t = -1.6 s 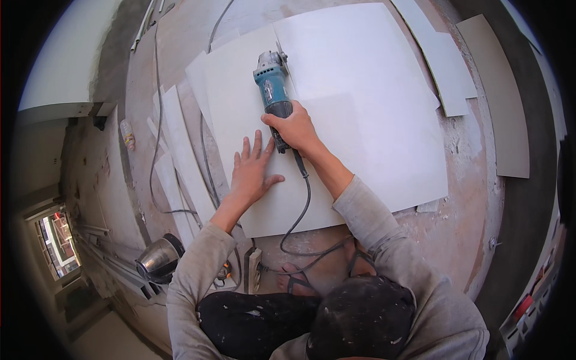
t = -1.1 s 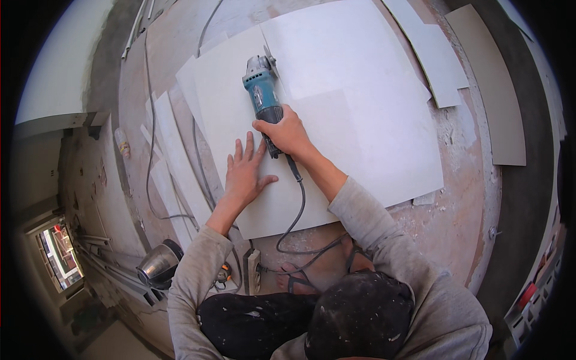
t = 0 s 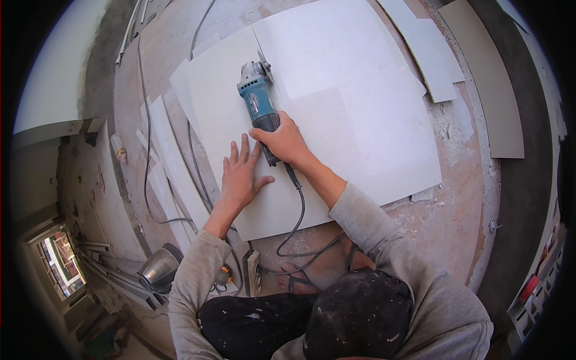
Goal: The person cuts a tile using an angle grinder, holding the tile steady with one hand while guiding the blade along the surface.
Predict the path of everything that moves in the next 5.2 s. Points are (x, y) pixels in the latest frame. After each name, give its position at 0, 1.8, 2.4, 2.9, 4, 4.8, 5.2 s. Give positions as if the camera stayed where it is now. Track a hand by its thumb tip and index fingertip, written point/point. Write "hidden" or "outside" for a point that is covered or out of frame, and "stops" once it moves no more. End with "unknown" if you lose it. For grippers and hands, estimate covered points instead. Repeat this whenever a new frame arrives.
teal corded angle grinder: (259, 103) (262, 108) (265, 114) (266, 120) (270, 111) (282, 117) (289, 117)
right hand: (254, 133)/(270, 124) (257, 136)/(272, 127) (260, 144)/(276, 133) (262, 150)/(276, 138) (267, 136)/(272, 131) (280, 145)/(283, 136) (285, 143)/(288, 139)

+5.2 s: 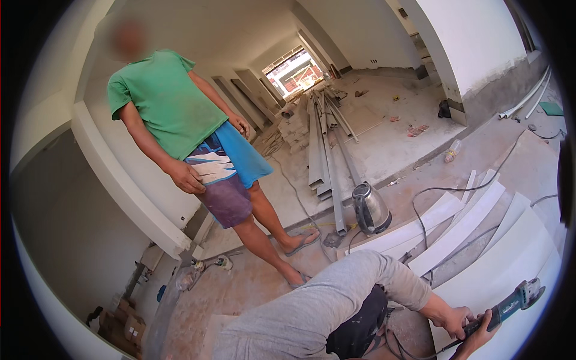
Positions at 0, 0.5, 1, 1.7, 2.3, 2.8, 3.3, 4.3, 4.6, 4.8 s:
teal corded angle grinder: (508, 307) (509, 310) (509, 311) (502, 318) (490, 340) (486, 338) (489, 337) (486, 349) outside hidden
left hand: (460, 339)/(472, 325) (462, 335)/(458, 338) (459, 335)/(454, 340) unknown
right hand: (493, 311)/(492, 312) (493, 312)/(492, 314) (489, 314)/(497, 315) (478, 324)/(492, 321) (464, 346)/(480, 337) (458, 340)/(469, 332) (459, 342)/(470, 333) (460, 351)/(473, 344) outside outside

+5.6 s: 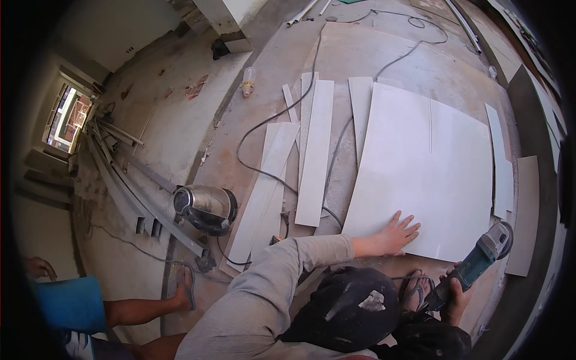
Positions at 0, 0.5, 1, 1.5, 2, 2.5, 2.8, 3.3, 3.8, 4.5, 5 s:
teal corded angle grinder: (473, 265) (449, 250) (440, 191) (437, 224) (430, 230) (407, 187) (413, 182) (417, 177) (419, 175) (409, 173) (406, 173)
left hand: (401, 256)/(416, 232) (384, 247)/(386, 233) (352, 324)/(343, 280) (333, 280)/(336, 250) (373, 228)/(378, 207) (362, 231)/(360, 201) (363, 229)/(353, 197) (365, 231)/(356, 203) (384, 239)/(386, 211) (359, 197)/(378, 170) (372, 194)/(385, 160)
right hand: (455, 278)/(461, 264) (431, 266)/(440, 251) (423, 233)/(434, 214) (420, 236)/(436, 220) (420, 243)/(435, 227) (397, 205)/(417, 186) (404, 196)/(420, 181) (405, 192)/(419, 177) (408, 188)/(417, 176) (398, 190)/(417, 178) (396, 192)/(415, 178)

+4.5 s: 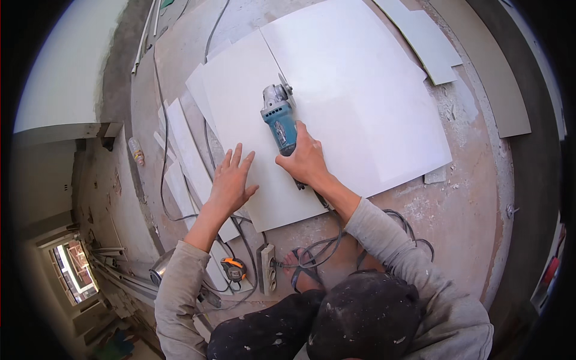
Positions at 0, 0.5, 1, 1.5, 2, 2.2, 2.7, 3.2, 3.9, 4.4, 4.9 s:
teal corded angle grinder: (284, 130) (280, 131) (282, 123) (298, 115) (289, 122) (291, 123) (283, 125) stops
left hand: (252, 189)/(251, 153) (273, 170)/(262, 130) (268, 125)/(269, 128) (300, 112)/(293, 118) (276, 119)/(277, 122) (283, 139)/(270, 115) (278, 152)/(270, 123) stops
right hand: (280, 158)/(300, 123) (280, 161)/(298, 125) (280, 152)/(297, 118) (290, 137)/(300, 112) (285, 146)/(294, 118) (287, 146)/(303, 116) (281, 153)/(301, 122) stops

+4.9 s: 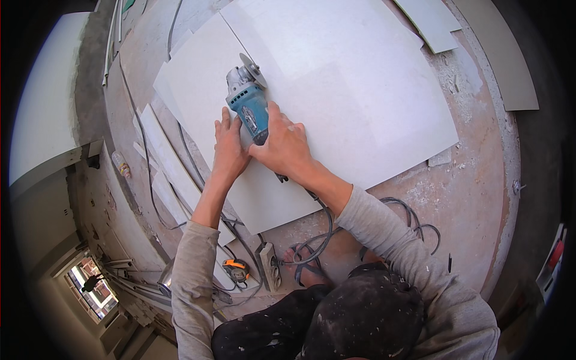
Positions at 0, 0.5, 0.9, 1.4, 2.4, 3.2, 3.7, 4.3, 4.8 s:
teal corded angle grinder: (253, 114) (254, 110) (257, 99) (262, 92) (254, 119) (258, 125) (255, 114) (258, 111) (266, 107)
left hand: (251, 145)/(240, 112) (252, 147)/(242, 112) (263, 141)/(246, 107) (275, 136)/(254, 103) (300, 180)/(292, 165) (295, 198)/(273, 163) (277, 189)/(258, 143) (278, 188)/(261, 143) (285, 186)/(262, 133)
right hand: (257, 148)/(273, 107) (257, 144)/(274, 104) (255, 131)/(270, 94) (262, 119)/(267, 90) (253, 151)/(263, 106) (262, 159)/(277, 111) (257, 148)/(275, 103) (262, 148)/(279, 101) (268, 136)/(271, 100)

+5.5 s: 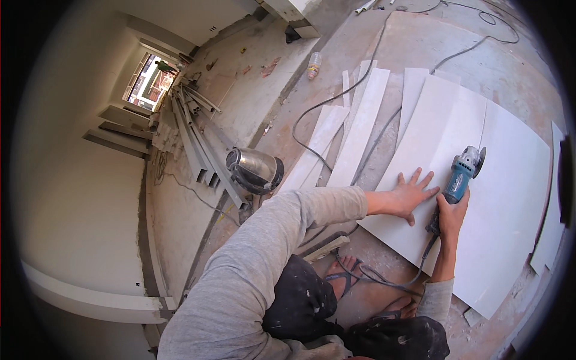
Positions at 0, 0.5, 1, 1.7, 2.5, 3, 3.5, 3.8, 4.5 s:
teal corded angle grinder: (458, 182) (460, 188) (448, 178) (448, 177) (448, 176) (449, 172) (454, 162) (454, 160) (452, 168)
left hand: (408, 226)/(437, 188) (411, 228)/(440, 192) (400, 222)/(425, 189) stops
right hand: (442, 194)/(462, 182) (443, 197)/(465, 187) (431, 194)/(459, 188) (431, 194)/(458, 186) (431, 193)/(458, 185) (432, 186)/(458, 181) (436, 176)/(462, 172) (438, 175)/(462, 169) (434, 182)/(461, 176)

